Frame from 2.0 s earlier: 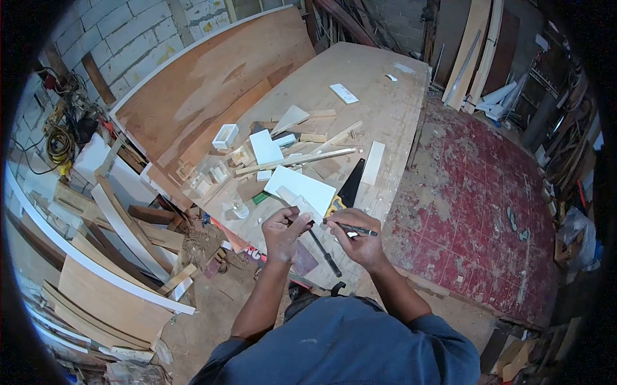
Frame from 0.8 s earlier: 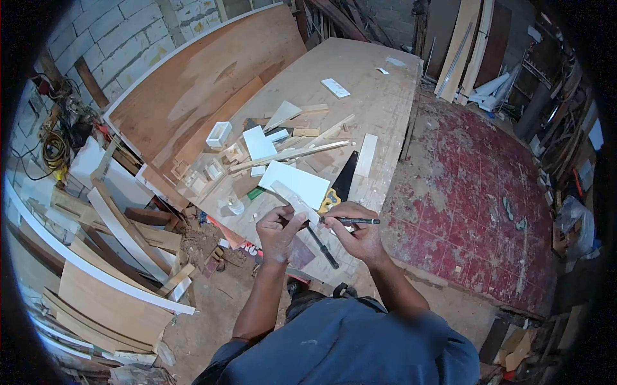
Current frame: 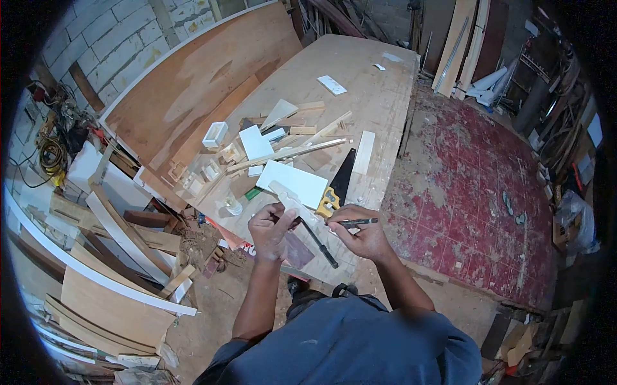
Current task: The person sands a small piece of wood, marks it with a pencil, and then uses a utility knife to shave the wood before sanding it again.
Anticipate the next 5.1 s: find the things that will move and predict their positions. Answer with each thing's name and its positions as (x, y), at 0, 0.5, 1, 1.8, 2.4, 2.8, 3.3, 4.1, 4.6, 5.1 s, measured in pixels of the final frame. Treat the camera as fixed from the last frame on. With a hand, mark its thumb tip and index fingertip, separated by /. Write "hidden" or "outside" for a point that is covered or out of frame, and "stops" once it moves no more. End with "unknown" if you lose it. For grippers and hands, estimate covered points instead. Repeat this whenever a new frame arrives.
small pale wood piece: (294, 205) (301, 206) (305, 206) (303, 203) (294, 227) (296, 222) (271, 221) (236, 202) (260, 206) (291, 220)
dark pencil: (353, 222) (349, 222) (356, 220) (359, 218) (314, 232) (312, 233) (296, 230) (274, 209) stops
small white cut-out template: (303, 212) (308, 213) (313, 214) (337, 217) (275, 227) (260, 216) stops
red utility knife: hidden hidden hidden hidden (291, 216) (291, 216) (291, 216) (287, 209) (292, 217) (327, 241)
left hand: (292, 213)/(288, 208) (298, 210)/(295, 206) (301, 209)/(297, 205) (301, 209)/(299, 204) (296, 231)/(295, 226) (273, 218)/(268, 213) (273, 221)/(274, 223) (240, 205)/(243, 210) (263, 204)/(263, 211) (293, 213)/(301, 219)
right hand: (335, 223)/(334, 220) (327, 220)/(327, 215) (334, 218)/(333, 216) (337, 223)/(336, 213) (298, 237)/(299, 242) (297, 232)/(296, 234) (281, 233)/(282, 235) (280, 214)/(296, 217) (292, 223)/(297, 221) (320, 239)/(322, 240)

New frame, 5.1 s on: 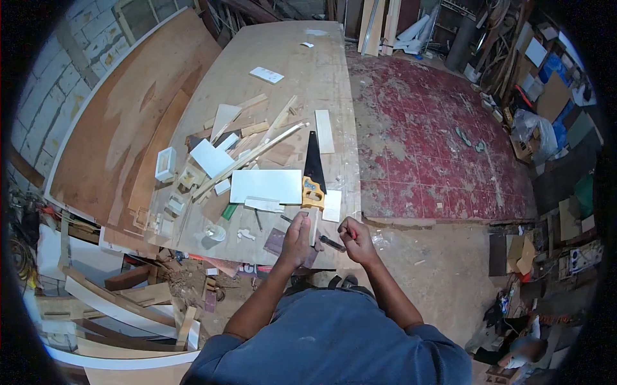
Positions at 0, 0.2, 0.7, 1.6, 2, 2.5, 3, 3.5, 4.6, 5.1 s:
small pale wood piece: (312, 226) (343, 230) (373, 240) (363, 245) (358, 245) (362, 251) (361, 259) stops
red utility knife: (347, 231) (359, 231) (371, 237) (364, 223) (358, 232) (363, 238) stops
left hand: (307, 217)/(316, 220) (336, 225)/(342, 226) (367, 243)/(368, 234) (351, 233)/(359, 235) (347, 237)/(353, 238) (352, 252)/(356, 241) (348, 248)/(356, 250) (352, 248)/(359, 250) (352, 248)/(358, 252) (347, 245)/(355, 245)
right hand: (341, 232)/(344, 232) (355, 232)/(359, 229) (368, 238)/(376, 231) (363, 223)/(368, 218) (358, 232)/(363, 227) (361, 241)/(364, 234) stops

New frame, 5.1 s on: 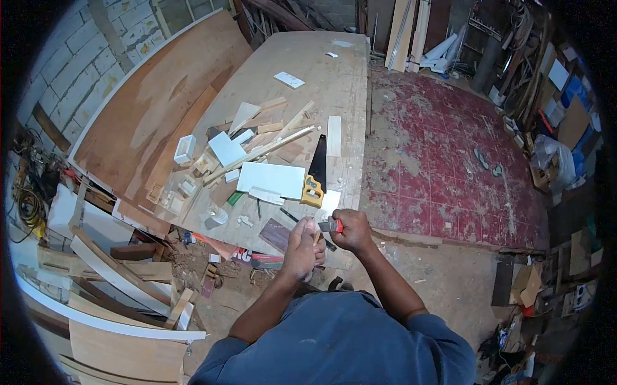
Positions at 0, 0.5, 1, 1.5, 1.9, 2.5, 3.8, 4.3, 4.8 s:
small pale wood piece: (317, 232) (319, 228) (303, 223) (312, 230) (316, 229) (313, 232) (321, 224) (315, 234) (279, 228)
red utility knife: (335, 225) (330, 224) (383, 199) (329, 221) (367, 191) (329, 219) (335, 229) (329, 235) (362, 227)
left hand: (310, 222)/(320, 225) (314, 225)/(319, 219) (293, 216)/(304, 227) (307, 217)/(318, 222) (309, 222)/(318, 233) (311, 218)/(317, 226) (317, 222)/(324, 227) (309, 226)/(316, 234) (270, 222)/(284, 230)
right hand: (330, 227)/(335, 221) (327, 225)/(332, 220) (374, 198)/(376, 199) (319, 227)/(337, 221) (360, 182)/(362, 188) (319, 225)/(338, 220) (327, 231)/(338, 231) (321, 234)/(332, 236) (352, 231)/(354, 234)

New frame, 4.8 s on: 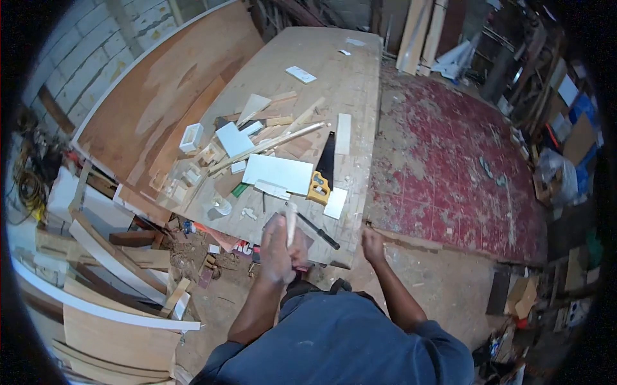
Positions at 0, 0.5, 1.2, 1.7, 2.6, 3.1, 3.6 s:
small pale wood piece: (291, 224) (274, 255) (258, 233) (244, 229) (239, 232) (234, 239) (235, 239)
red utility knife: (368, 227) (382, 253) (411, 255) (392, 274) (261, 198) (254, 209) (266, 197)
left hand: (282, 217)/(296, 226) (269, 248)/(273, 253) (255, 232)/(258, 235) (242, 225)/(245, 229) (236, 229)/(240, 231) (231, 235)/(236, 236) (231, 235)/(236, 235)
right hand: (358, 230)/(360, 233) (377, 258)/(385, 258) (406, 253)/(406, 257) (393, 270)/(385, 275) (267, 205)/(261, 206) (252, 222)/(253, 220) (261, 209)/(262, 207)

